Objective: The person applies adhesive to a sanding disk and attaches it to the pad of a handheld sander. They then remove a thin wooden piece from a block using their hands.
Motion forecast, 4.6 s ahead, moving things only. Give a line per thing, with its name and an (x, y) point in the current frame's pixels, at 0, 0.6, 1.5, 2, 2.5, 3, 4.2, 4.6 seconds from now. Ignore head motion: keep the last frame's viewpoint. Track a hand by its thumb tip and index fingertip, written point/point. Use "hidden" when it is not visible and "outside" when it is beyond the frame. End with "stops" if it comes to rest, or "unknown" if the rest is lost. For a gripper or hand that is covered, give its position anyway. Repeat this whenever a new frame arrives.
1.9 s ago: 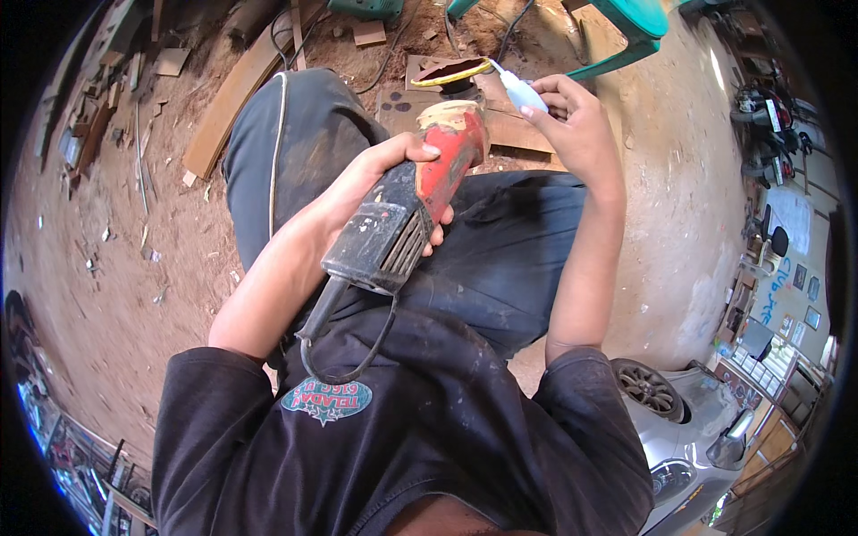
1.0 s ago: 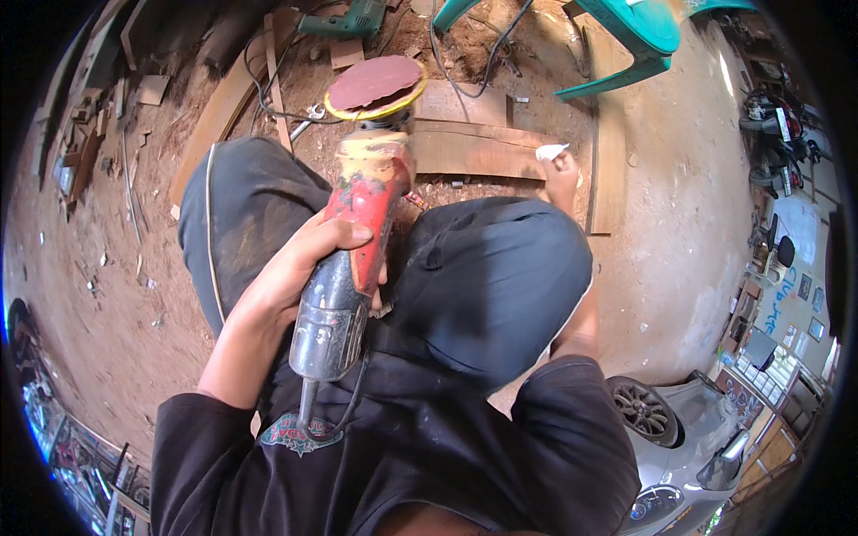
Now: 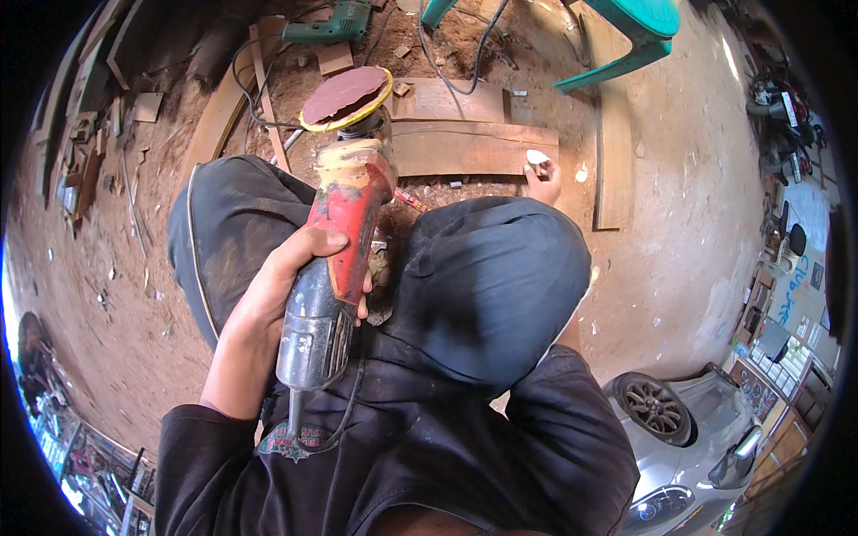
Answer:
red and black handheld sander: (341, 234) (358, 242) (364, 234) (357, 213) (330, 239) (384, 244) (383, 250) (382, 267)
maroon sanding disc: (345, 96) (384, 83) (404, 84) (374, 58) (294, 113) (405, 106) (390, 113) (396, 118)
left hand: (336, 233)/(365, 240) (375, 260)/(384, 221) (387, 256)/(384, 219) (382, 238)/(373, 193) (374, 234)/(354, 158) (415, 241)/(412, 216) (392, 287)/(364, 249) (359, 160)/(303, 83)
right hand: (527, 164)/(545, 159) (678, 193)/(668, 178) (417, 118)/(425, 71) (384, 100)/(397, 45) (311, 251)/outside (401, 178)/(459, 52) (392, 169)/(420, 72) (400, 163)/(437, 68)

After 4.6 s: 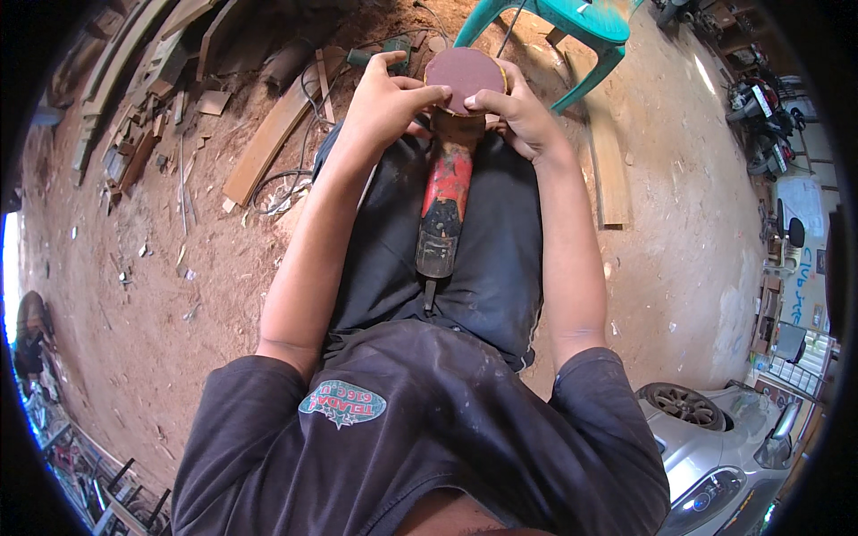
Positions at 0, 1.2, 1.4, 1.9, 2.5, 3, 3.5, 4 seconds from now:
left hand: (450, 87)/(404, 58) (456, 85)/(425, 56) (456, 84)/(429, 56) (453, 81)/(428, 58) (462, 80)/(433, 57) (461, 73)/(438, 43) (464, 90)/(443, 54) (466, 94)/(448, 62)
right hand: (470, 99)/(481, 63) (488, 84)/(493, 69) (504, 75)/(500, 70) (484, 85)/(486, 75) (477, 74)/(481, 72) (489, 84)/(490, 83) (485, 85)/(487, 81) (476, 100)/(481, 81)

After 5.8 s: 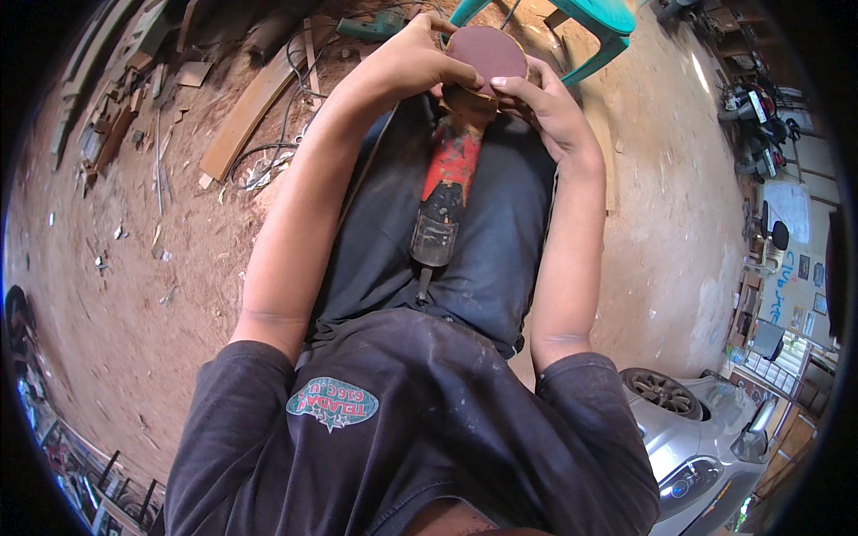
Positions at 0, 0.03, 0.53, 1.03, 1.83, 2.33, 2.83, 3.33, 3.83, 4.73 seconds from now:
left hand: (479, 81)/(456, 37) (479, 81)/(456, 37) (474, 79)/(437, 25) (475, 83)/(459, 51) (481, 79)/(439, 44) (475, 77)/(452, 54) (471, 71)/(441, 53) (454, 30)/(432, 27) (485, 71)/(444, 15) (486, 71)/(447, 27)
right hand: (496, 80)/(509, 59) (496, 80)/(509, 59) (492, 83)/(501, 59) (485, 84)/(502, 63) (493, 76)/(500, 65) (493, 73)/(497, 64) (473, 69)/(495, 64) (525, 55)/(515, 65) (508, 72)/(520, 50) (512, 67)/(523, 52)

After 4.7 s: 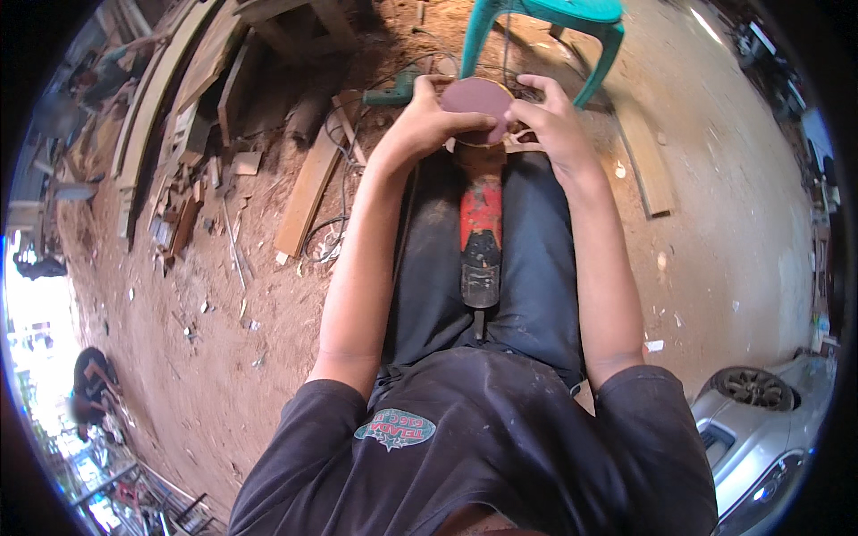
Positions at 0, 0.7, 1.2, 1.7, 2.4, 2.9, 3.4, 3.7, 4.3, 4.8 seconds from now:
maroon sanding disc: (477, 109) (471, 107) (475, 110) (481, 111) (473, 110) (479, 110) (487, 109) (492, 107) (501, 105) (499, 105)
left hand: (489, 117)/(446, 83) (488, 117)/(442, 83) (458, 118)/(428, 87) (469, 123)/(436, 90) (457, 104)/(435, 76) (459, 105)/(450, 81) (456, 97)/(466, 84) (454, 82)/(463, 76) (467, 90)/(475, 78) (464, 91)/(469, 78)
right hand: (509, 105)/(520, 83) (502, 112)/(514, 84) (482, 107)/(512, 77) (486, 97)/(511, 81) (470, 109)/(510, 74) (470, 121)/(513, 71) (468, 114)/(520, 66) (469, 112)/(527, 56) (468, 118)/(515, 53) (475, 104)/(520, 55)

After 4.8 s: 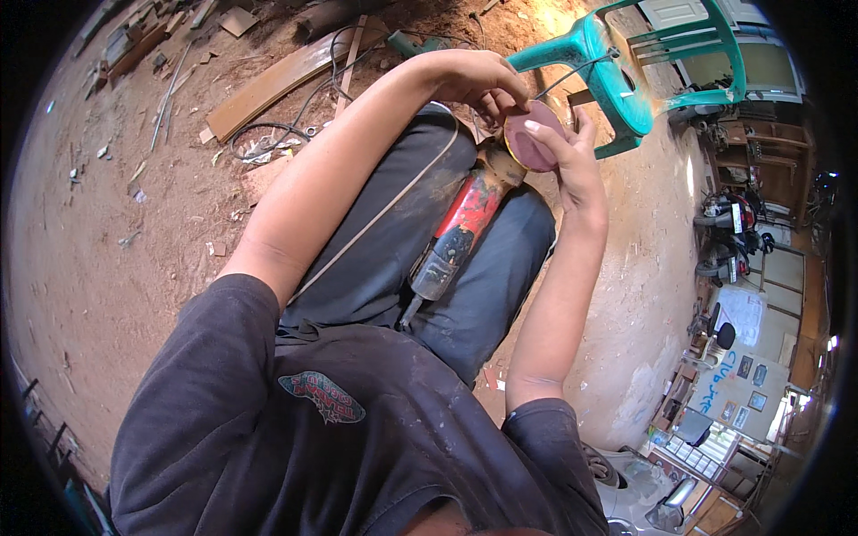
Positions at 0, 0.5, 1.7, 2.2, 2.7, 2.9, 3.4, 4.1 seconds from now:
red and black handheld sander: (471, 212) (467, 213) (460, 210) (462, 199) (431, 188) (430, 186) (436, 187) (494, 171)
maroon sanding disc: (535, 135) (534, 134) (523, 128) (524, 126) (492, 109) (490, 110) (478, 96) (522, 36)
left hand: (525, 107)/(526, 97) (519, 118)/(524, 97) (496, 83)/(486, 63) (468, 236)/(458, 185) (439, 283)/(429, 193) (436, 280)/(427, 194) (432, 275)/(426, 187) (450, 284)/(465, 156)
right hand: (528, 124)/(572, 112) (518, 134)/(569, 109) (582, 175)/(580, 171) (524, 188)/(522, 179) (483, 159)/(466, 149) (477, 156)/(463, 152) (479, 155)/(459, 149) (562, 142)/(507, 108)

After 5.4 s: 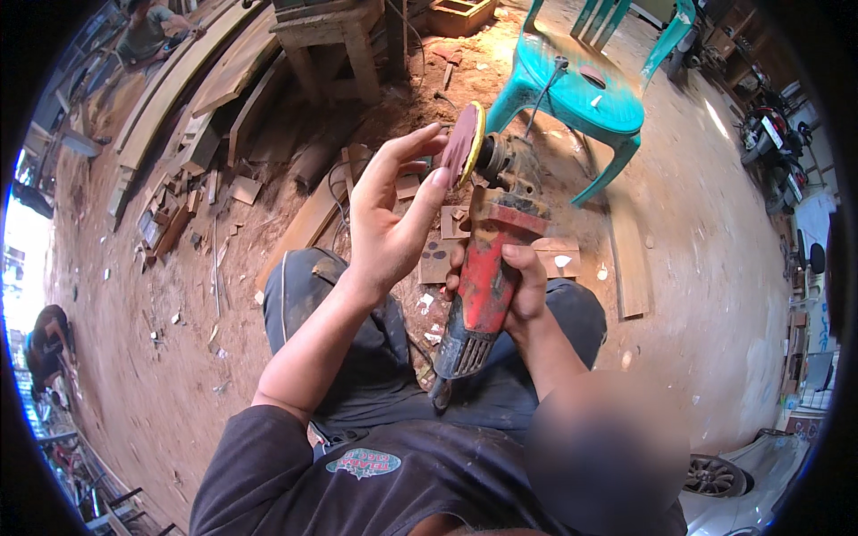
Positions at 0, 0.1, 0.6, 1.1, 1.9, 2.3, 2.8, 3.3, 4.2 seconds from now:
red and black handheld sander: (489, 268) (486, 269) (487, 274) (487, 273) (487, 273) (501, 275) (502, 275) (505, 278) (503, 270)
left hand: (445, 171)/(441, 134) (449, 175)/(449, 144) (443, 171)/(439, 150) (439, 168)/(435, 150) (447, 177)/(443, 156) (484, 214)/(470, 153) (476, 214)/(474, 149) (486, 224)/(480, 152) (498, 223)/(473, 137)
right hand: (509, 245)/(461, 231) (503, 250)/(456, 231) (507, 255)/(456, 238) (505, 254)/(461, 243) (505, 253)/(457, 243) (524, 238)/(469, 232) (527, 231)/(472, 237) (527, 233)/(482, 247) (525, 231)/(475, 224)

